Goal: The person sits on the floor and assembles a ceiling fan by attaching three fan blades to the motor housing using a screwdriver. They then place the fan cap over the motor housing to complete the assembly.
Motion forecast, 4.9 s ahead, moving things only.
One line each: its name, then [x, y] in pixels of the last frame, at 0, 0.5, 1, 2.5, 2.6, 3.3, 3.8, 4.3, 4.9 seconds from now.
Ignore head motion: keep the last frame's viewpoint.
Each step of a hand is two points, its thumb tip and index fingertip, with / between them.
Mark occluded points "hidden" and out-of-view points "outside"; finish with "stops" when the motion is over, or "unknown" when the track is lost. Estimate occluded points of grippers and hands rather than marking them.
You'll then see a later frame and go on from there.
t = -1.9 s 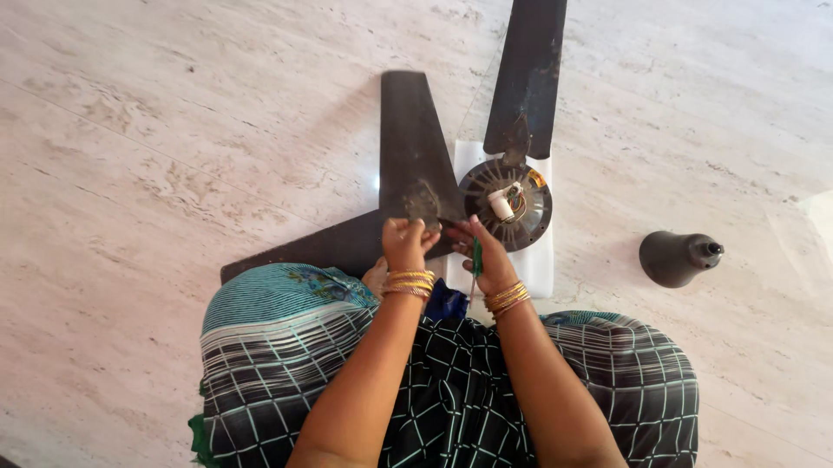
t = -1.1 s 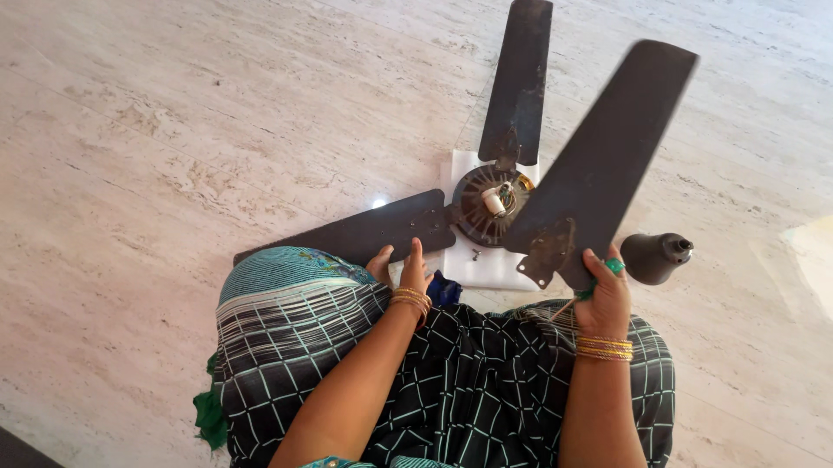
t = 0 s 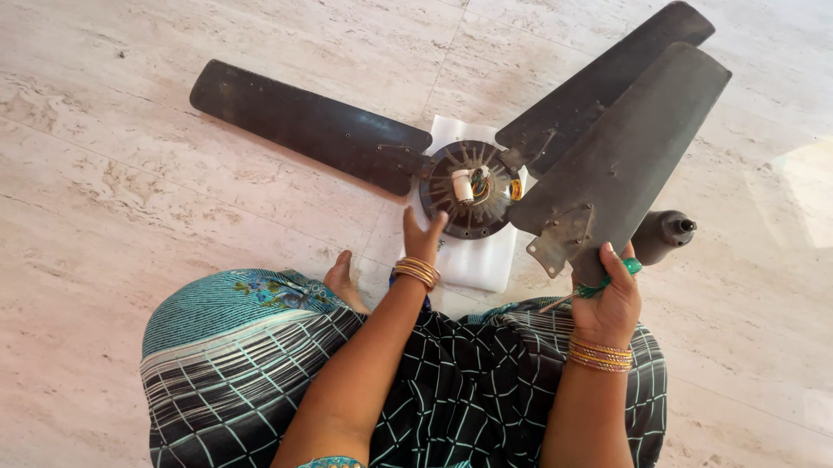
single dark fan blade: [627, 156] [759, 192] outside [753, 148] [727, 153] [583, 129] [426, 140] [277, 121] [291, 146]
fan motor with two blades: [470, 189] [476, 185] [478, 176] [473, 171] [474, 169] [462, 160] [500, 176] stops
green-handled screwdriver: [601, 279] [697, 311] [759, 332] [677, 290] [675, 285] [610, 244] [525, 258] [719, 301] [682, 341]
left hand: [444, 215]/[409, 205] [498, 236]/[435, 203] [477, 233]/[434, 182] [484, 225]/[442, 181] [482, 226]/[443, 179] [457, 215]/[436, 163] [402, 212]/[411, 203] [359, 213]/[353, 189] [341, 201]/[329, 181]
right hand: [608, 246]/[616, 223] [736, 278]/[752, 260] [821, 307]/outside [695, 252]/[710, 224] [680, 248]/[696, 222] [588, 229]/[592, 201] [502, 257]/[490, 226] [734, 271]/[744, 252] [667, 335]/[674, 315]

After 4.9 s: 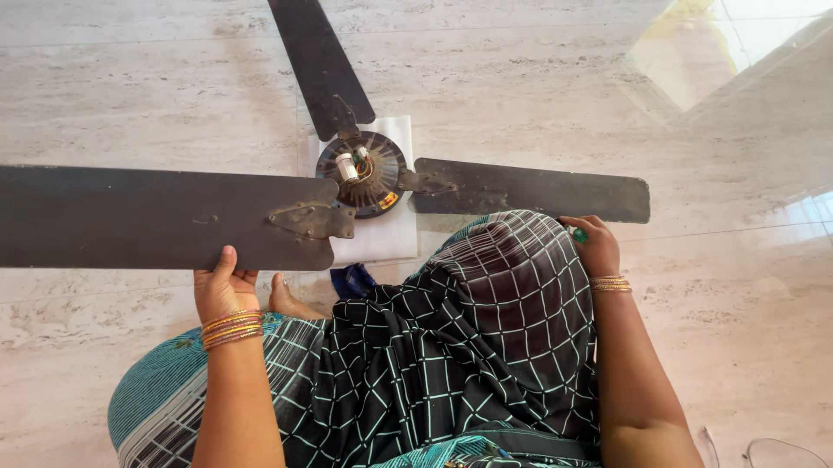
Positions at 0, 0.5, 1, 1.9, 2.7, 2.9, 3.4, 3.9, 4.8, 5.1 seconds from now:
single dark fan blade: [163, 218] [161, 234] [130, 237] [53, 258] [118, 274] [151, 276] [178, 282] [211, 282] [257, 282] [256, 283]
fan motor with two blades: [362, 173] [362, 173] [362, 173] [363, 192] [359, 202] [359, 200] [377, 198] [393, 203] stops
green-handled screwdriver: [578, 235] [620, 263] [608, 154] [498, 189] [535, 201] [527, 203] [463, 214] [387, 262] [370, 260] [374, 263]
dark cone-shaped fan cap: hidden [602, 267] [562, 161] [474, 156] stops
left hand: [231, 247]/[215, 236] [204, 254]/[188, 247] [205, 256]/[186, 247] [216, 265]/[206, 261] [260, 258]/[250, 257] [277, 259]/[267, 257] [285, 265]/[276, 267] [296, 269]/[289, 270] [334, 269]/[330, 286] [355, 256]/[318, 234]
right hand: [566, 237]/[562, 218] [603, 263]/[620, 261] [589, 146]/[602, 147] [496, 192]/[487, 190] [494, 224]/[497, 219] [490, 228]/[494, 224] [468, 216]/[457, 205] [387, 261]/[361, 245] [353, 264]/[359, 253] [361, 267]/[363, 256]

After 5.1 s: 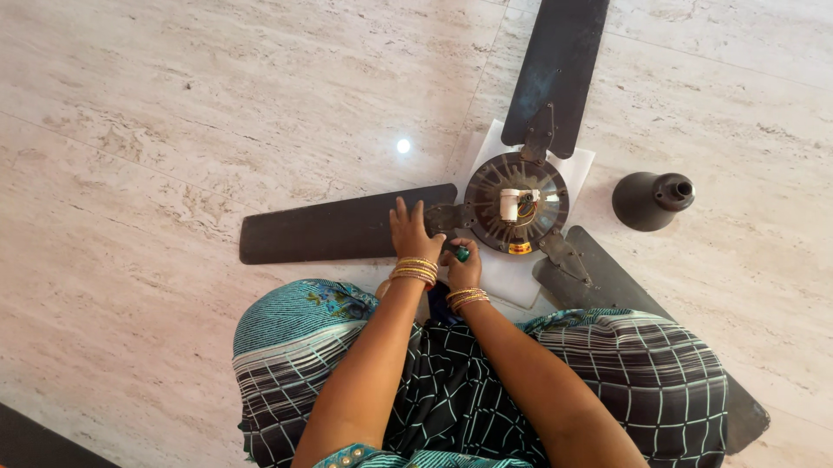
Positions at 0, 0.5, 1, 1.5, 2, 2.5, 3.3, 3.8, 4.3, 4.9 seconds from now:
single dark fan blade: [345, 229] [339, 237] [339, 250] [335, 251] [335, 251] [333, 254] [332, 254] [334, 255] [337, 255] [342, 255]
green-handled screwdriver: [459, 252] [459, 259] [464, 258] [467, 261] [508, 247] [462, 265] [464, 265] [471, 232] [463, 202] [453, 230]
left hand: [444, 239]/[419, 203] [450, 249]/[446, 194] [447, 242]/[442, 190] [445, 239]/[440, 189] [446, 236]/[438, 187] [444, 235]/[436, 188] [442, 235]/[435, 189] [444, 235]/[438, 188] stops
right hand: [445, 251]/[452, 241] [445, 258]/[451, 243] [449, 257]/[454, 244] [449, 261]/[454, 247] [496, 248]/[499, 242] [457, 262]/[461, 255] [460, 266]/[461, 261] [461, 231]/[457, 226] [463, 202]/[460, 200] [454, 230]/[449, 226]

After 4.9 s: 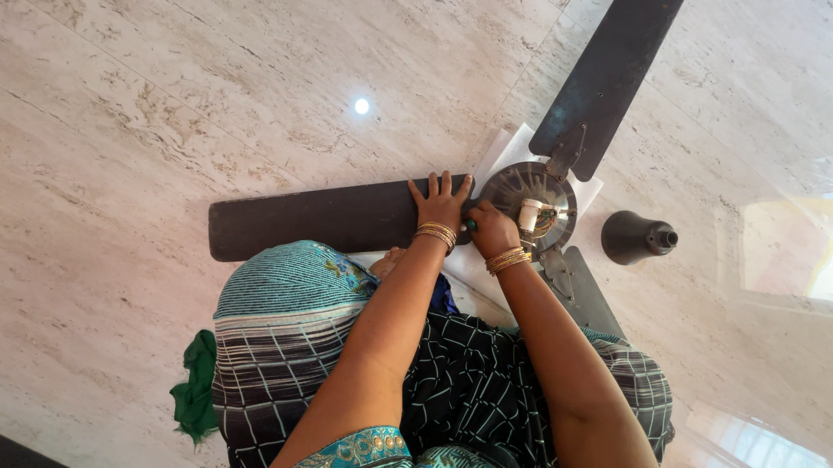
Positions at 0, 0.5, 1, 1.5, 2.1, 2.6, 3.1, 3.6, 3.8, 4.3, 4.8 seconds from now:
green-handled screwdriver: [471, 225] [471, 226] [509, 184] [493, 187] [491, 183] [488, 186] [491, 188] [524, 196] [516, 199] [516, 200] [510, 202]
left hand: [460, 216]/[470, 176] [460, 217]/[470, 174] [463, 223]/[470, 173] [465, 221]/[471, 172] [463, 222]/[469, 171] [478, 212]/[478, 193] [481, 207]/[478, 200] stops
right hand: [473, 225]/[468, 220] [474, 223]/[471, 218] [496, 189]/[497, 183] [489, 195]/[487, 194] [488, 197]/[485, 192] [485, 197]/[491, 192] [481, 189]/[492, 183] [517, 185]/[523, 185] [511, 193]/[517, 190] [502, 198]/[510, 194] [511, 206]/[516, 195]

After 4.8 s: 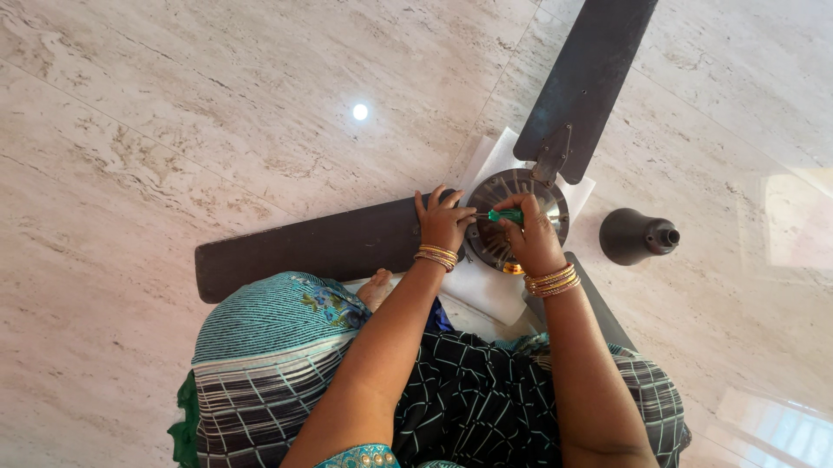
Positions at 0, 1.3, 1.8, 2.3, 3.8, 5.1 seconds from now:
right hand: [502, 219]/[506, 207] [495, 213]/[507, 205] [495, 217]/[502, 208] [498, 218]/[501, 205] [488, 212]/[502, 196] [484, 218]/[490, 199]

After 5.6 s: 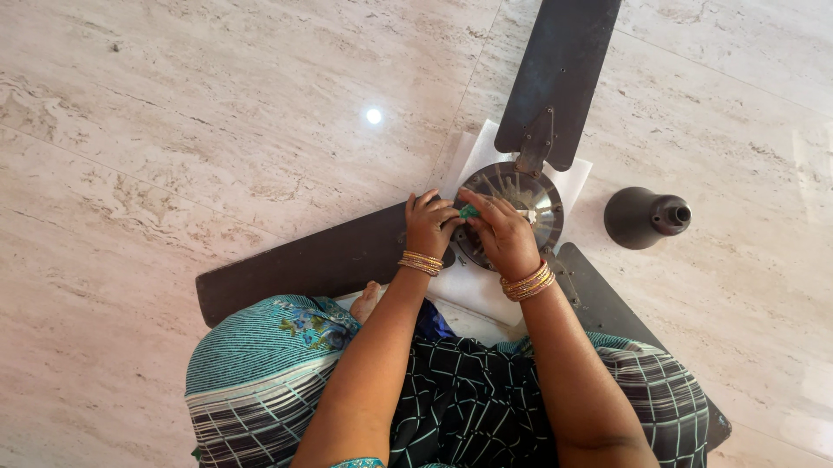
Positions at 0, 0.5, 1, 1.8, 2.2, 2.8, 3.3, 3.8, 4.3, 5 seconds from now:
left hand: [461, 220]/[456, 215] [466, 219]/[462, 212] [469, 223]/[464, 208] [473, 223]/[471, 206] stops
right hand: [468, 218]/[463, 190] [461, 214]/[472, 198] [468, 214]/[481, 199] [467, 216]/[484, 202] [473, 214]/[488, 201] [476, 221]/[476, 196] [478, 220]/[481, 197] stops

